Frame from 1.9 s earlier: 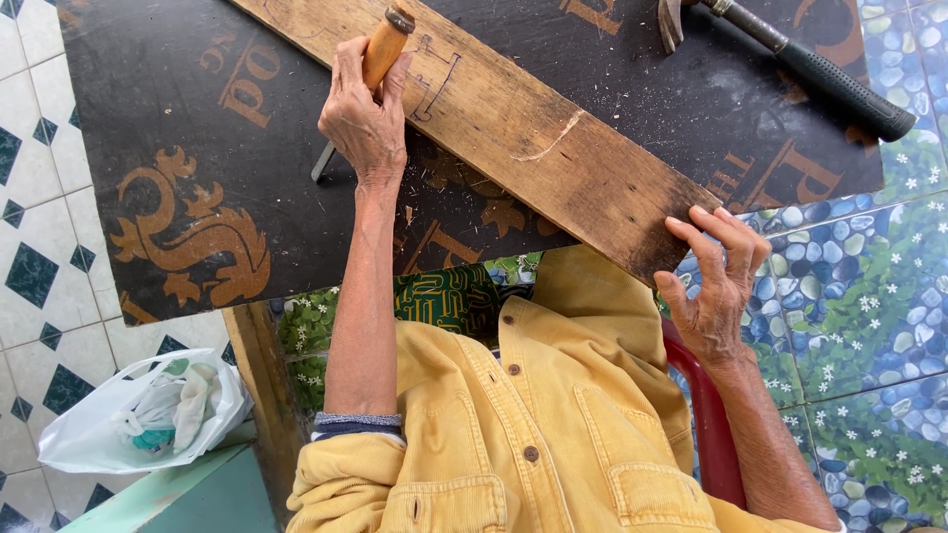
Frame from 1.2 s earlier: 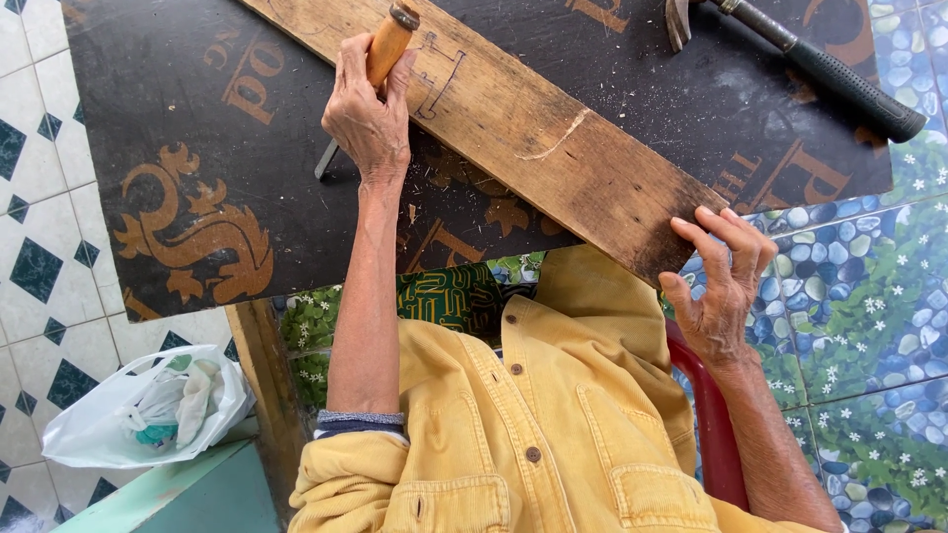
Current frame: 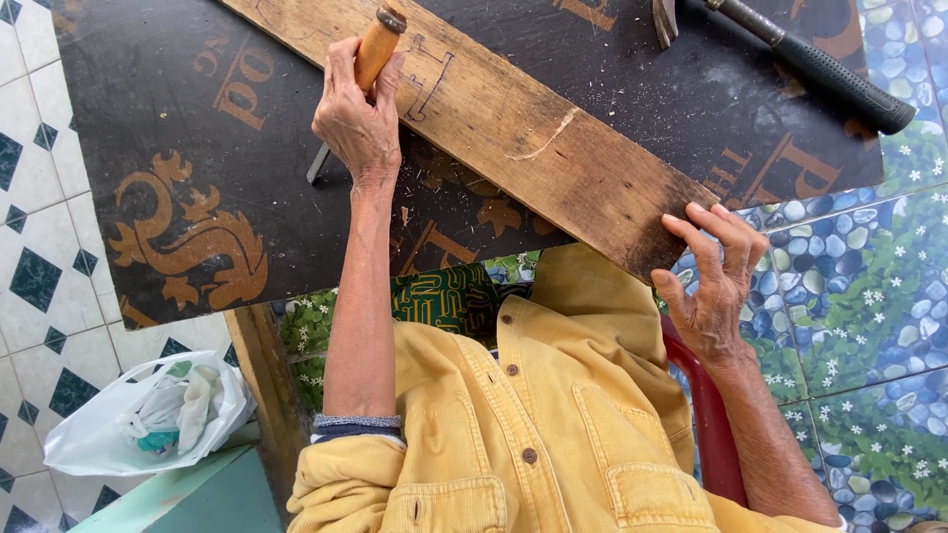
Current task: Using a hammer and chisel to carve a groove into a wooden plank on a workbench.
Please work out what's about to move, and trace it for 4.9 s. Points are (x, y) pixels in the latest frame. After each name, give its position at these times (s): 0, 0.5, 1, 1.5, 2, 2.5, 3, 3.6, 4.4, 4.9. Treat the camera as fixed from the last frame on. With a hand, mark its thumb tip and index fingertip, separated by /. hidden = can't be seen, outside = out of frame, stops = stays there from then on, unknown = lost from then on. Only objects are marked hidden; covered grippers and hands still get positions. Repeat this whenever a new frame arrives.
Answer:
long wooden plank: (447, 87) (447, 87) (447, 87) (447, 87) (310, 26) (326, 18) (348, 2) outside outside (437, 88)
left hand: (400, 53)/(365, 50) (398, 57)/(361, 50) (396, 61)/(361, 50) (397, 61)/(363, 49) (396, 58)/(360, 49) (397, 60)/(361, 54) (404, 61)/(365, 53) (410, 64)/(372, 55) (406, 49)/(372, 49) (395, 67)/(336, 46)
right hand: (660, 274)/(671, 222) (662, 273)/(671, 223) (657, 272)/(668, 227) (653, 272)/(666, 227) (640, 292)/(666, 229) (656, 262)/(681, 199) (697, 206)/(725, 156) (708, 200)/(723, 162) (703, 202)/(718, 168) (673, 231)/(695, 194)

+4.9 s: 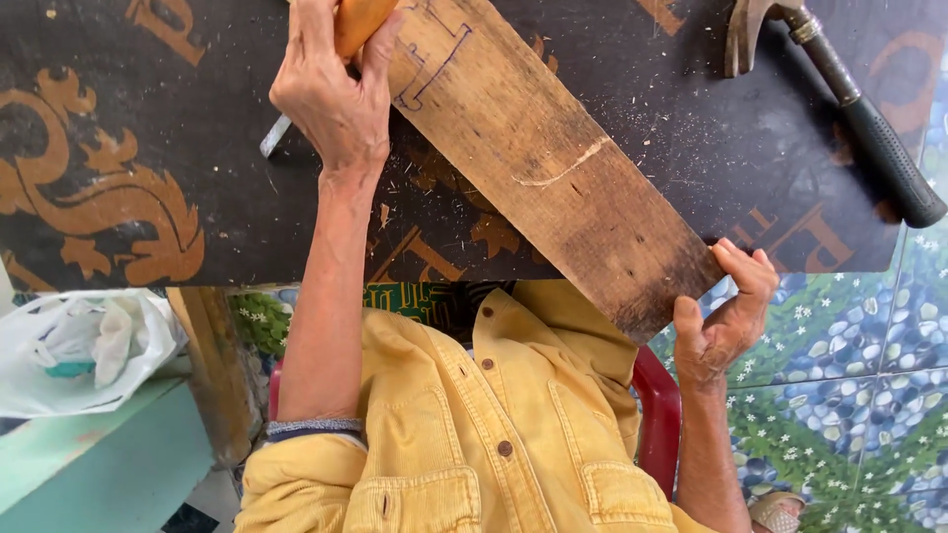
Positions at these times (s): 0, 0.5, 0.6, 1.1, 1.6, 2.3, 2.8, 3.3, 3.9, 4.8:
long wooden plank: (459, 81) (459, 96) (458, 97) (457, 96) (440, 90) outside outside outside outside outside
wooden-handled chisel: (338, 52) (330, 58) (331, 59) (325, 63) (325, 62) (308, 51) outside outside outside outside
claw hammer with black grip: (841, 86) (841, 86) (841, 86) (841, 86) (841, 86) (841, 86) (841, 86) (837, 99) (717, 282) (851, 114)
left hand: (400, 19)/outside (392, 14)/outside (391, 13)/outside (391, 7)/outside (399, 5)/outside outside outside outside outside outside
right hand: (690, 299)/(719, 255) (681, 305)/(711, 260) (682, 305)/(711, 260) (680, 305)/(709, 261) (655, 329)/(709, 264) (590, 326)/(644, 262) (608, 323)/(666, 238) (830, 115)/(852, 89) (663, 299)/(721, 279) (822, 140)/(871, 90)

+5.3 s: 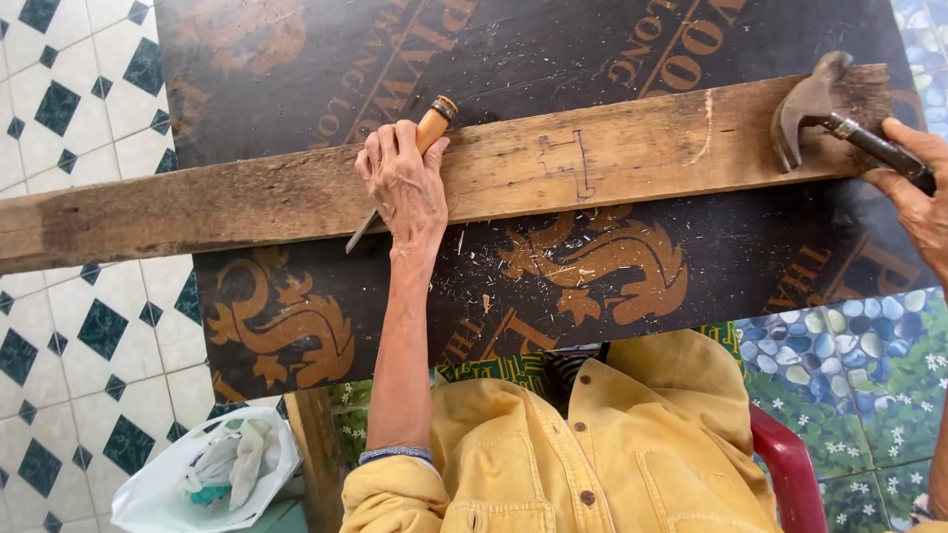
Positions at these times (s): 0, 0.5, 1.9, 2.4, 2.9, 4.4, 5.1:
wooden-handled chisel: (401, 175) (656, 232) (702, 283) stops
claw hammer with black grip: (880, 148) hidden (874, 179) hidden hidden (851, 337) (844, 317)
left hand: (443, 139)/(415, 136) (706, 224)/(739, 219) (745, 288)/(757, 283) (747, 286)/(751, 284) (760, 296)/(756, 286) (755, 308)/(755, 279) (746, 281)/(752, 280)

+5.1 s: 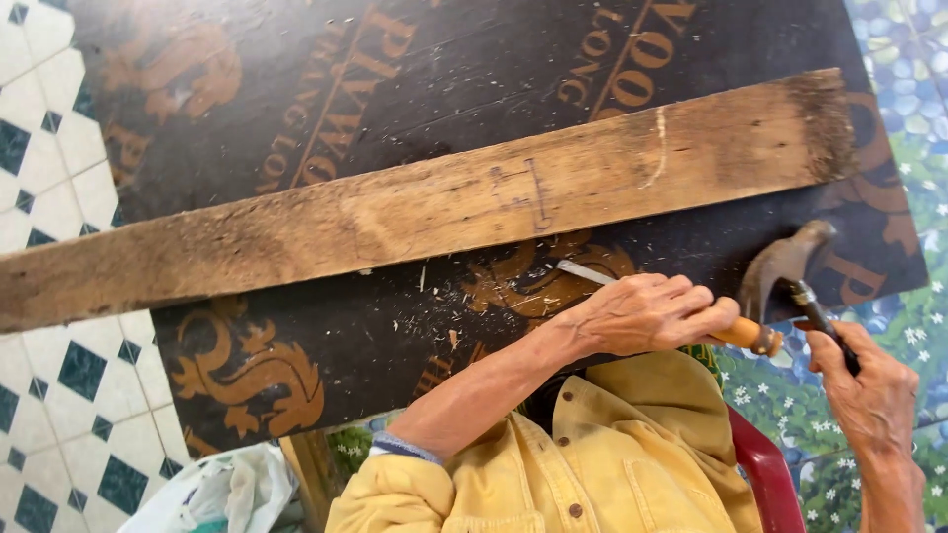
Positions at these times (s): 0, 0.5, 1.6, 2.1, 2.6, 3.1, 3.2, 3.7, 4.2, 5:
wooden-handled chisel: (670, 306) (680, 305) (572, 200) (470, 177) (499, 195) (788, 256) (791, 250) (798, 246) (792, 266) (798, 261)
left hand: (714, 306)/(720, 305) (733, 318)/(727, 303) (645, 180)/(607, 167) (533, 141)/(496, 152) (559, 170)/(536, 162) (835, 251)/(857, 243) (857, 265)/(860, 237) (870, 278)/(855, 235) (862, 299)/(847, 263) (870, 299)/(853, 253)
right hand: (814, 336)/(812, 338) (826, 330)/(817, 340) (808, 332)/(791, 334) (803, 333)/(804, 359) (804, 333)/(791, 342) (806, 333)/(786, 335) (804, 333)/(784, 334) (803, 335)/(782, 335) (804, 338)/(783, 330) (816, 337)/(792, 341)

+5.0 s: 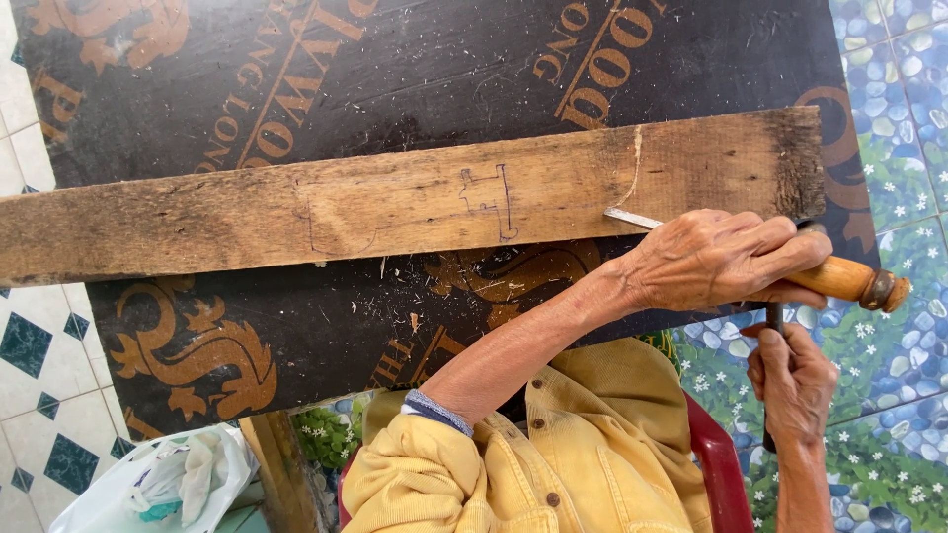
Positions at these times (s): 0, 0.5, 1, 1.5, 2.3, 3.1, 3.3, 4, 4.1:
wooden-handled chisel: (757, 256) (765, 240) (763, 235) (761, 239) (750, 246) (747, 243) (754, 239) (748, 232) (747, 229)
claw hammer with black grip: (775, 324) (893, 363) (892, 347) (887, 359) (876, 355) (869, 357) (880, 376) (872, 362) (851, 343)
left hand: (822, 297)/(809, 251) (819, 264)/(816, 233) (820, 267)/(805, 235) (820, 266)/(797, 233) (808, 276)/(794, 238) (775, 228)/(789, 233) (782, 231)/(795, 227) (772, 210)/(785, 221) (767, 207)/(789, 216)
right hand: (770, 331)/(748, 334) (901, 343)/(861, 349) (887, 335)/(843, 338) (880, 347)/(845, 352) (858, 356)/(822, 370) (852, 360)/(825, 379) (878, 354)/(846, 371) (840, 353)/(815, 374) (831, 351)/(807, 372)

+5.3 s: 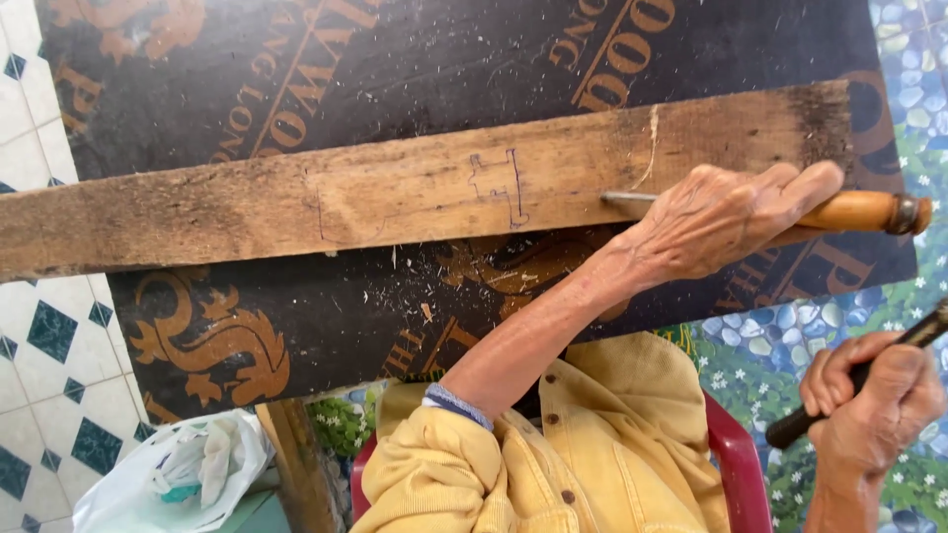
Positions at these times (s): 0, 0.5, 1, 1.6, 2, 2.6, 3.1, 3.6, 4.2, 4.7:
wooden-handled chisel: (767, 206) (764, 212) (760, 211) (754, 212) (751, 210) (749, 199) (744, 201) (738, 197) (736, 193) (728, 195)
claw hammer with black grip: (884, 360) (871, 336) (891, 364) (874, 329) (881, 358) (870, 334) (862, 318) (865, 345) (853, 340) (863, 344)
left hand: (798, 202)/(806, 194) (786, 205)/(812, 197) (784, 201)/(806, 193) (779, 208)/(791, 206) (781, 210)/(795, 195) (783, 199)/(790, 186) (775, 195)/(782, 189) (776, 195)/(782, 183) (767, 196)/(775, 182) (761, 193)/(765, 181)
right hand: (883, 340)/(846, 361) (874, 337)/(827, 361) (892, 341)/(861, 362) (853, 331)/(822, 356) (881, 343)/(837, 362) (868, 311)/(833, 338) (871, 320)/(830, 350) (880, 307)/(850, 331) (867, 308)/(837, 334) (879, 317)/(840, 338)

